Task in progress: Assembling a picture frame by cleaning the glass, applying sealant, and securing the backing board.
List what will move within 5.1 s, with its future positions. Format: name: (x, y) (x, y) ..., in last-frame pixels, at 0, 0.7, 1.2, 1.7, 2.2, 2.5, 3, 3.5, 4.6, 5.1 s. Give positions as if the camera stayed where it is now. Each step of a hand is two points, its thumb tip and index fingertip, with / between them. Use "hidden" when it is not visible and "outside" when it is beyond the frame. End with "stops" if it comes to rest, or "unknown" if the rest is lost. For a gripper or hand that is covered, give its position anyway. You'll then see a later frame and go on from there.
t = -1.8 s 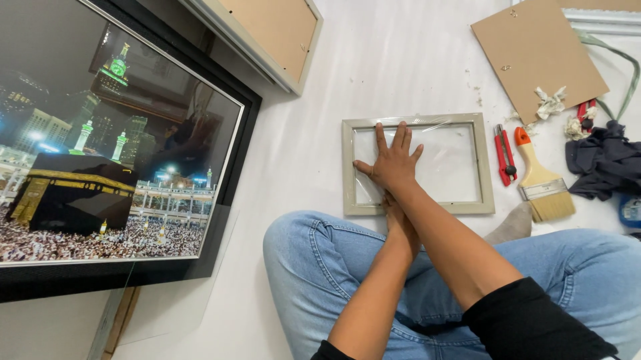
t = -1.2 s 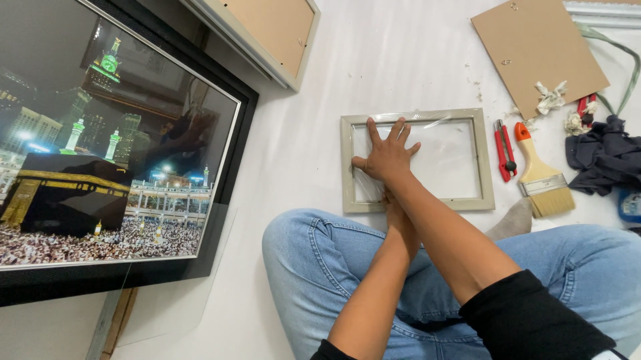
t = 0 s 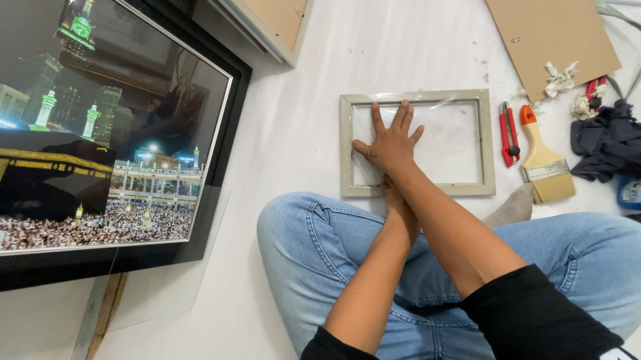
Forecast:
left hand: (426, 206)/(413, 178) (425, 207)/(411, 178) (366, 130)/(363, 100) (366, 136)/(366, 105) (373, 135)/(365, 105) (371, 138)/(363, 108) (384, 128)/(383, 111) (451, 141)/(448, 109) (444, 152)/(444, 117) (394, 146)/(372, 106)
right hand: (350, 139)/(376, 104) (349, 142)/(373, 107) (370, 137)/(373, 118) (379, 131)/(373, 102) (374, 129)/(369, 101) (371, 132)/(369, 105) (454, 160)/(447, 151) (463, 138)/(458, 108) (455, 141)/(452, 115) (406, 143)/(397, 116)

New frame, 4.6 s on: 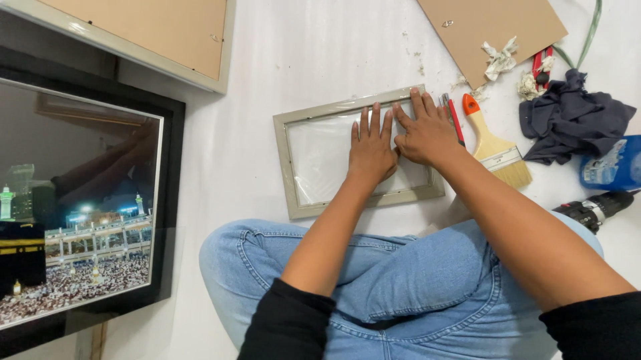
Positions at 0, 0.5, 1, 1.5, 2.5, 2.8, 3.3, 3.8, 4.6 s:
brown backing board: (489, 31) (489, 31) (489, 31) (489, 31) (489, 31) (489, 31) (483, 6) outside (415, 53)
crumpled white tape scraps: (500, 58) (500, 58) (500, 58) (500, 58) (492, 64) (491, 99) (513, 113) stops
left hand: (395, 149)/(389, 113) (339, 153)/(310, 118) (323, 145)/(312, 118) (321, 149)/(311, 119) (346, 197)/(347, 176) (343, 199)/(343, 173) (346, 203)/(345, 176) (374, 192)/(339, 187) (331, 114)/(344, 94)
right hand: (402, 137)/(399, 109) (350, 148)/(337, 123) (324, 143)/(312, 115) (327, 146)/(317, 119) (495, 66)/(501, 56) (507, 61)/(519, 75) (529, 34)/(526, 43) (564, 23)/(570, 3) (412, 69)/outside

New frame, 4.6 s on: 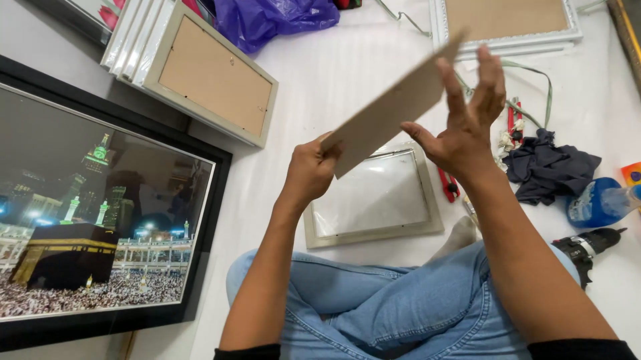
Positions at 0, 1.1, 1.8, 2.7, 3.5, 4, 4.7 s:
brown backing board: (393, 108) (348, 170) (348, 173) (356, 187) (362, 190) stops
left hand: (337, 150)/(346, 137) (384, 255)/(371, 216) (382, 262)/(369, 225) (391, 252)/(361, 225) (386, 250)/(357, 225) (349, 208)/(326, 195) (352, 218)/(327, 198)
right hand: (396, 120)/(437, 63) (359, 153)/(347, 150) (352, 160)/(345, 154) (362, 168)/(357, 157) (356, 199)/(360, 160) (417, 158)/(414, 148) (436, 184)/(433, 177)

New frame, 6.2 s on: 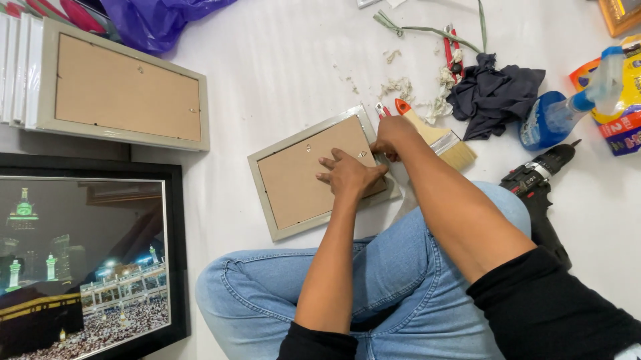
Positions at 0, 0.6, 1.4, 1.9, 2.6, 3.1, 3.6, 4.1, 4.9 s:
red utility knife: (383, 112) (383, 112) (383, 112) (383, 112) (383, 112) (383, 112) (383, 112) (393, 131) (390, 131)
left hand: (384, 167)/(333, 154) (385, 167)/(333, 153) (387, 168)/(333, 154) (385, 168)/(333, 154) (376, 172)/(337, 150) (300, 172)/(279, 157) (259, 174)/(236, 169) (263, 174)/(241, 168) (266, 174)/(246, 168)
right hand: (368, 158)/(389, 145) (368, 160)/(389, 143) (378, 153)/(386, 157) (377, 156)/(387, 154) (387, 156)/(390, 150) (383, 137)/(385, 134) (397, 111)/(402, 110) (397, 131)/(423, 120) (398, 131)/(418, 118)

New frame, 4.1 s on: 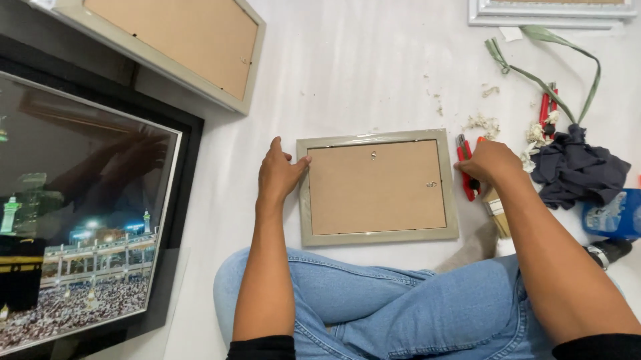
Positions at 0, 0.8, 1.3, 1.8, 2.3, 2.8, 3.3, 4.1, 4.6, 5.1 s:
red utility knife: (467, 168) (466, 168) (466, 167) (466, 168) (470, 161) (347, 163) (332, 151) (332, 157) (437, 140) (436, 144)
left hand: (307, 160)/(277, 142) (310, 161)/(282, 144) (310, 162)/(283, 144) (310, 162)/(283, 145) (315, 163)/(283, 141) (318, 165)/(290, 139) (319, 165)/(291, 141) (322, 163)/(293, 139) (409, 224)/(399, 177) (398, 222)/(388, 184)
right hand: (459, 167)/(482, 164) (461, 167)/(480, 161) (462, 167)/(479, 161) (462, 166)/(480, 159) (466, 152)/(481, 166) (359, 166)/(350, 151) (346, 152)/(339, 143) (351, 164)/(341, 150) (452, 142)/(440, 132) (444, 143)/(432, 136)

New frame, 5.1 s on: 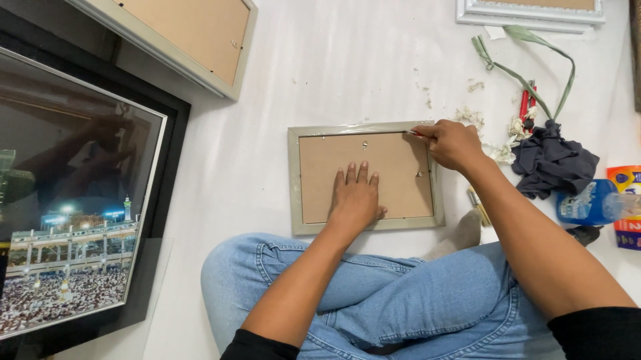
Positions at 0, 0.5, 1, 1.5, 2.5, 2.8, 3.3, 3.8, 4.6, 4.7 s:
red utility knife: (422, 135) (413, 139) (411, 137) (321, 176) (307, 172) (309, 173) (329, 173) (351, 222) stops
left hand: (383, 212)/(374, 176) (382, 211)/(374, 175) (381, 206)/(376, 173) (304, 158)/(288, 158) (298, 159)/(288, 156) (297, 157)/(288, 156) (303, 171)/(291, 161) (329, 190)/(292, 160) stops
right hand: (427, 137)/(415, 131) (427, 151)/(413, 140) (423, 164)/(411, 139) (326, 184)/(321, 172) (315, 179)/(309, 170) (318, 178)/(311, 171) (332, 183)/(326, 163) (357, 227)/(349, 213) stops

